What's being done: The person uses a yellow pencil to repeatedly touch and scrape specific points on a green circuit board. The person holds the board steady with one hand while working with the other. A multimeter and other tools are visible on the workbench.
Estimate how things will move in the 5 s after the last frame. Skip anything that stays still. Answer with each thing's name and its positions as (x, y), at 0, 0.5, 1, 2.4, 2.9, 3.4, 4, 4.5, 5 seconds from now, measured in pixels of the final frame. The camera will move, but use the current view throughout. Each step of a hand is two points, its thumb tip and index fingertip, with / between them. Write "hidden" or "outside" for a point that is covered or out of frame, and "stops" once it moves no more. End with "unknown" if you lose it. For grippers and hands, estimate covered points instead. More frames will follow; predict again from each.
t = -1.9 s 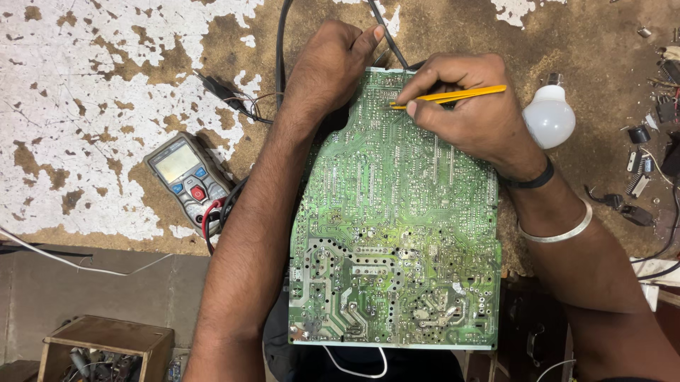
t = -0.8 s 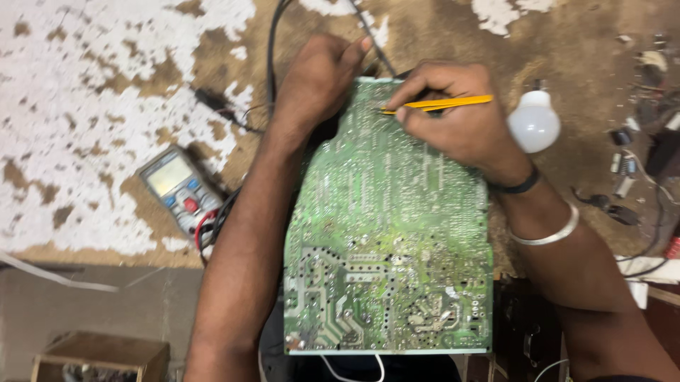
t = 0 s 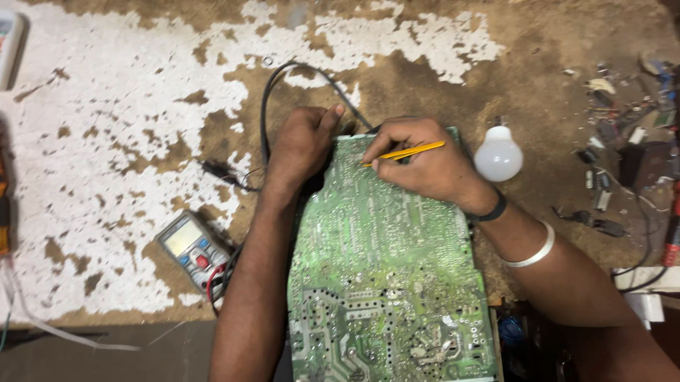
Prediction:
yellow tweezers: (404, 153) (414, 147) (416, 144) (419, 141) (420, 141) (418, 142) (416, 127) (392, 170) (413, 156)
left hand: (341, 105)/(330, 137) (348, 102)/(341, 133) (348, 99)/(337, 131) (345, 96)/(333, 131) (346, 96)/(332, 130) (347, 95)/(344, 103) (347, 95)/(342, 112) (349, 94)/(336, 127) (350, 93)/(337, 128)
right hand: (379, 166)/(371, 160) (388, 159)/(379, 155) (388, 154)/(381, 151) (390, 151)/(385, 154) (389, 152)/(386, 154) (385, 152)/(384, 152) (385, 129)/(371, 124) (364, 180)/(359, 167) (402, 139)/(366, 155)

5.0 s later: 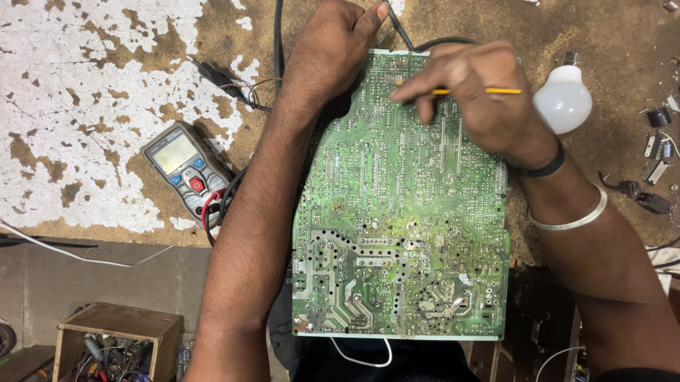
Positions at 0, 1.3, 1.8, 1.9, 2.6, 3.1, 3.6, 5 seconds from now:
yellow tweezers: (457, 91) (436, 105) (459, 74) (451, 75) (468, 78) (471, 75) (468, 73) (460, 84)
left hand: (383, 5)/(359, 51) (384, 6)/(366, 42) (383, 4)/(373, 25) (379, 8)/(372, 28) (381, 5)/(368, 30) (378, 7)/(367, 35) (377, 7)/(366, 37) (378, 7)/(361, 46)
right hand: (453, 66)/(397, 85) (403, 118)/(405, 107) (427, 78)/(419, 65) (428, 82)/(419, 73) (443, 80)/(423, 86) (440, 77)/(421, 84) (441, 74)/(423, 81) (417, 91)/(411, 91)

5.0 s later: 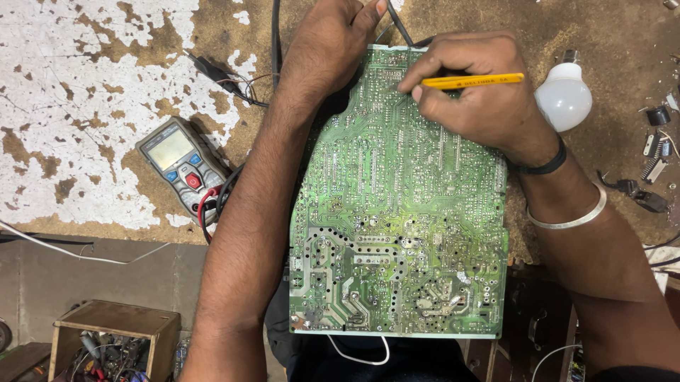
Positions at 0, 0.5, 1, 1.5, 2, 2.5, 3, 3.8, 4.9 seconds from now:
yellow tweezers: (460, 82) (460, 57) (448, 47) (452, 40) (452, 41) (452, 44) (449, 49) stops
left hand: (378, 3)/(360, 42) (378, 3)/(370, 18) (379, 3)/(366, 31) (380, 2)/(369, 33) (379, 3)/(369, 33) (380, 5)/(362, 43) stops
right hand: (417, 89)/(410, 88) (407, 75)/(403, 63) (408, 74)/(421, 59) (407, 72)/(424, 59) (408, 74)/(424, 60) (407, 75)/(423, 64) (405, 80)/(414, 67) stops

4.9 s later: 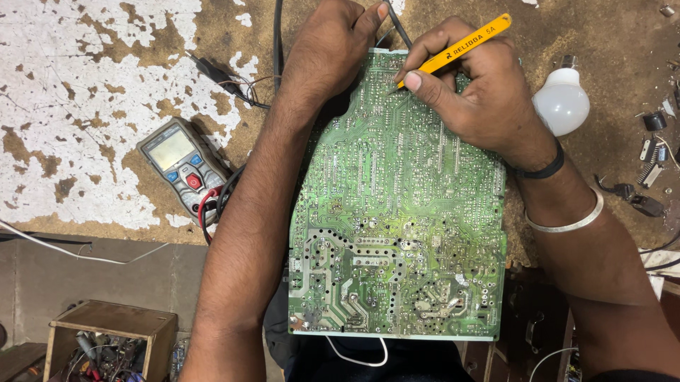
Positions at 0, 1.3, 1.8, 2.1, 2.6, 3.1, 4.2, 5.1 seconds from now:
yellow tweezers: (450, 54) (451, 45) (450, 46) (448, 49) (448, 48) (450, 45) (470, 25) (467, 47)
right hand: (406, 83)/(414, 73) (407, 74)/(415, 66) (405, 80)/(415, 70) (403, 82)/(411, 73) (404, 82)/(411, 67) (406, 74)/(414, 64) (426, 52)/(424, 44) (434, 56)/(422, 55)

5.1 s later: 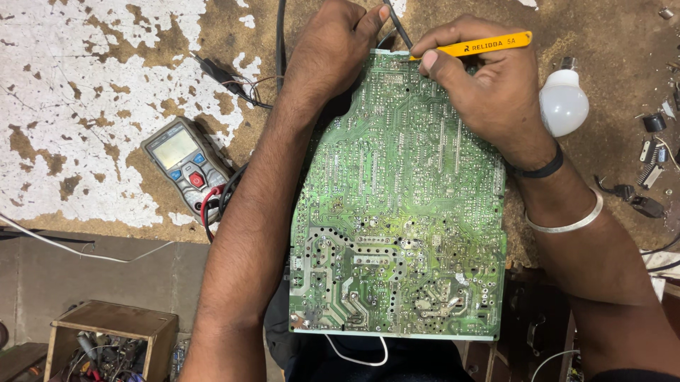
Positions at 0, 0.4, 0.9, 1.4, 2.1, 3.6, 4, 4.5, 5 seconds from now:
yellow tweezers: (467, 49) (471, 47) (473, 62) (469, 64) (464, 66) (467, 62) (468, 60) (470, 58) (473, 52)
right hand: (436, 57)/(423, 57) (431, 52)/(422, 55) (439, 62)/(425, 67) (438, 66)/(424, 71) (436, 68)/(423, 70) (435, 66)/(425, 71) (434, 62)/(424, 69) (438, 61)/(425, 65) (442, 57)/(425, 58)

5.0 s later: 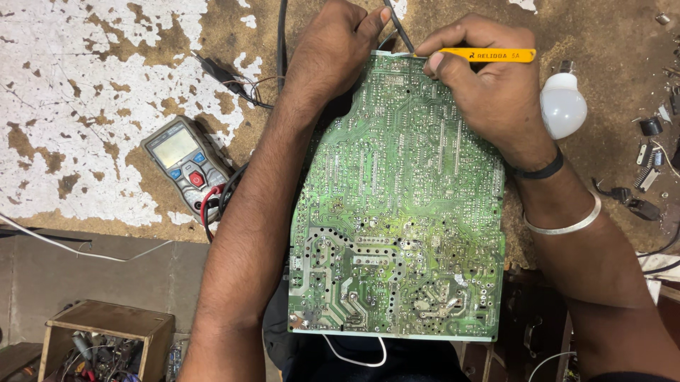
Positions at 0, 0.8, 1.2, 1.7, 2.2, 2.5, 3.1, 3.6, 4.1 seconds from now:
yellow tweezers: (473, 54) (461, 61) (451, 60) (450, 62) (448, 65) (447, 63) (455, 64) (451, 62) (447, 62)
right hand: (442, 59)/(425, 60) (425, 61)/(417, 60) (420, 67)/(418, 53) (423, 71)/(414, 59) (419, 71)/(414, 62) (420, 68)/(414, 55) (427, 58)/(420, 59) (425, 59)/(416, 57) (419, 59)/(417, 57)

